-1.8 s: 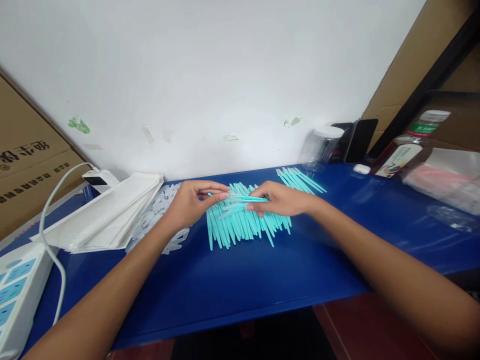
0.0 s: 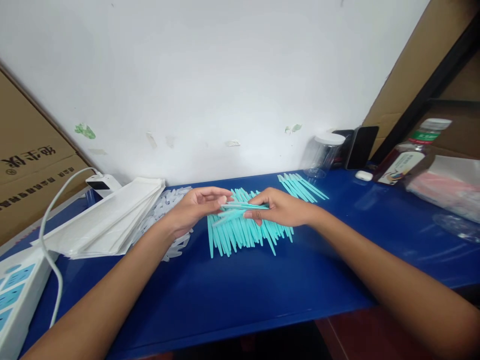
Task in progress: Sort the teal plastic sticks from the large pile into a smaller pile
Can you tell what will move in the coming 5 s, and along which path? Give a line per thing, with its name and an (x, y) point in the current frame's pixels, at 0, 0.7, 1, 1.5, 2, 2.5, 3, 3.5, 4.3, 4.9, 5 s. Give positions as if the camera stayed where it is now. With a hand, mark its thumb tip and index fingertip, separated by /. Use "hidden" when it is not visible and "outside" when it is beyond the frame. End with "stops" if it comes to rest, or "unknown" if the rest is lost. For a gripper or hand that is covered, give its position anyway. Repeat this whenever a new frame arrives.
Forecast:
bunch of teal plastic sticks: (245, 208) (253, 183) (251, 187) (249, 191) (246, 193) (245, 195) (245, 197) (246, 199) (251, 184) (272, 181) (274, 181)
clear plastic cap: hidden (196, 211) (204, 207) (205, 189) (224, 190) (226, 189) (226, 191) (231, 196) hidden hidden hidden
left hand: (227, 197)/(230, 194) (198, 216)/(191, 213) (206, 210)/(199, 211) (210, 194)/(207, 197) (223, 193)/(224, 191) (224, 192)/(222, 188) (223, 195)/(223, 190) (228, 199)/(229, 192) (222, 185)/(222, 184) (209, 203)/(192, 213) (207, 203)/(191, 213)
right hand: (244, 218)/(261, 225) (253, 186)/(267, 199) (250, 193)/(262, 207) (247, 201)/(259, 213) (247, 203)/(259, 214) (248, 206)/(260, 216) (249, 210)/(263, 219) (248, 211)/(263, 224) (248, 191)/(262, 206) (277, 190)/(280, 196) (278, 190)/(283, 202)

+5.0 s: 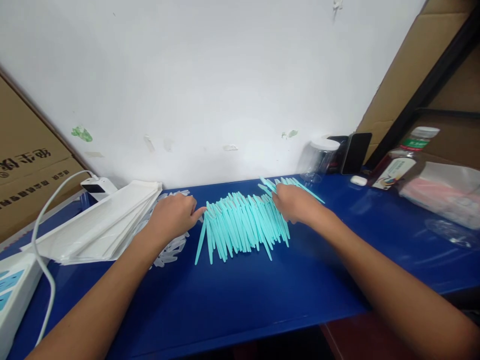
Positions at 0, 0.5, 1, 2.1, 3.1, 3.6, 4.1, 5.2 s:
bunch of teal plastic sticks: (270, 186) (296, 190) (298, 195) (298, 195) hidden hidden hidden hidden
left hand: (204, 208)/(187, 218) (202, 210)/(186, 218) (199, 211)/(185, 217) (197, 209)/(183, 216) (192, 204)/(179, 213) stops
right hand: (275, 195)/(279, 207) (298, 188)/(305, 200) (296, 190)/(303, 196) (308, 184)/(313, 184) (302, 185)/(309, 187) (300, 190)/(307, 191) (308, 181)/(312, 183) (308, 187)/(314, 188)

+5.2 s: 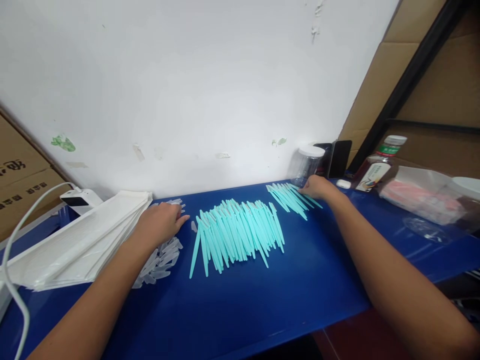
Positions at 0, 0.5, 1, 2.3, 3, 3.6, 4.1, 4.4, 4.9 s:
right hand: (299, 191)/(305, 192) (301, 193)/(301, 192) (290, 194)/(295, 195) (291, 191)/(292, 192) (294, 191)/(295, 191) (284, 195)/(291, 196) (286, 197)/(292, 200) (285, 196)/(291, 199) (297, 190)/(298, 190)

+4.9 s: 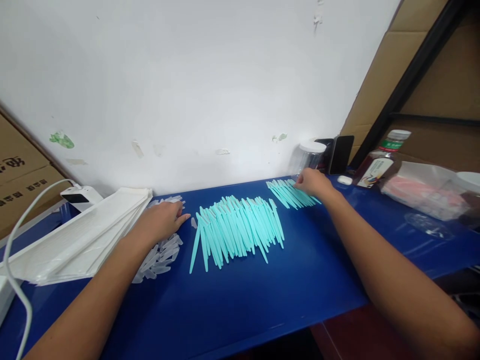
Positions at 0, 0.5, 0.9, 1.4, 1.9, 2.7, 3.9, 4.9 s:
bunch of teal plastic sticks: hidden hidden hidden hidden (275, 219) (275, 219) (265, 194) (250, 196)
clear plastic cap: (193, 222) (193, 222) (193, 222) (193, 222) (193, 222) (193, 220) (194, 193) (210, 199)
left hand: (189, 214)/(178, 218) (189, 214)/(179, 218) (189, 215)/(179, 218) (189, 215)/(178, 218) (192, 230)/(181, 229) (196, 221)/(187, 225) (195, 194)/(191, 196) (209, 197)/(208, 200)
right hand: (297, 187)/(299, 187) (291, 185)/(293, 187) (281, 191)/(288, 191) (287, 192)/(289, 193) (283, 189)/(286, 191) (264, 203)/(287, 211) (260, 195)/(267, 199) (248, 207)/(252, 212)

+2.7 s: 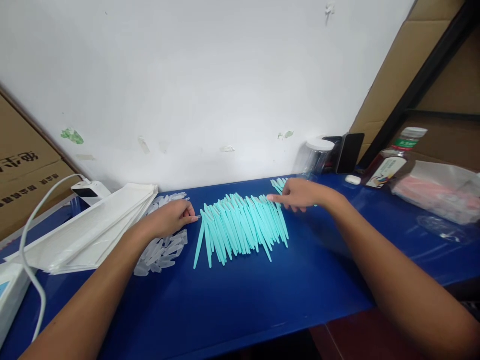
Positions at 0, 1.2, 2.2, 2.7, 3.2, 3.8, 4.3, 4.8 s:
bunch of teal plastic sticks: (280, 218) (269, 193) (255, 195) stops
clear plastic cap: (197, 217) (199, 190) (214, 197) (224, 204) (228, 202) (230, 199) hidden hidden
clear plastic cap: hidden hidden hidden hidden hidden (178, 213) (202, 201) (212, 215)
left hand: (200, 218)/(191, 222) (200, 192)/(196, 194) (214, 195)/(213, 197) (219, 204)/(219, 203) (208, 201)/(205, 202) (186, 225)/(181, 219) (204, 197)/(205, 196) (212, 205)/(214, 204)
right hand: (268, 202)/(292, 210) (265, 194)/(271, 198) (253, 205)/(256, 210) (252, 213)/(266, 217) (253, 211)/(262, 214) (255, 208)/(255, 210) (254, 211)/(260, 213) (254, 212)/(267, 215)

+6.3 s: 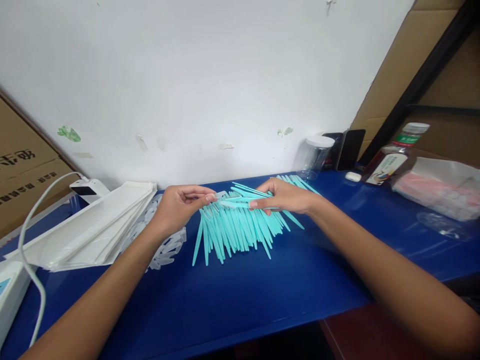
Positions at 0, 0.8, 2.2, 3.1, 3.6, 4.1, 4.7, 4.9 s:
bunch of teal plastic sticks: (251, 197) (247, 202) (252, 195) (247, 202) (247, 203) (245, 207) (248, 202) (248, 202)
clear plastic cap: (218, 197) (227, 205) hidden hidden hidden hidden hidden hidden
clear plastic cap: hidden hidden (198, 198) (221, 194) (223, 196) (229, 202) hidden hidden
left hand: (217, 197)/(215, 196) (226, 205)/(221, 196) (206, 197)/(209, 191) (219, 197)/(216, 194) (220, 198)/(215, 194) (229, 206)/(223, 201) (193, 230)/(192, 223) (198, 224)/(193, 223)
right hand: (250, 210)/(262, 213) (247, 217)/(262, 219) (250, 207)/(264, 210) (249, 218)/(265, 220) (249, 219)/(264, 221) (247, 223)/(262, 225) (251, 218)/(266, 219) (251, 218)/(266, 219)

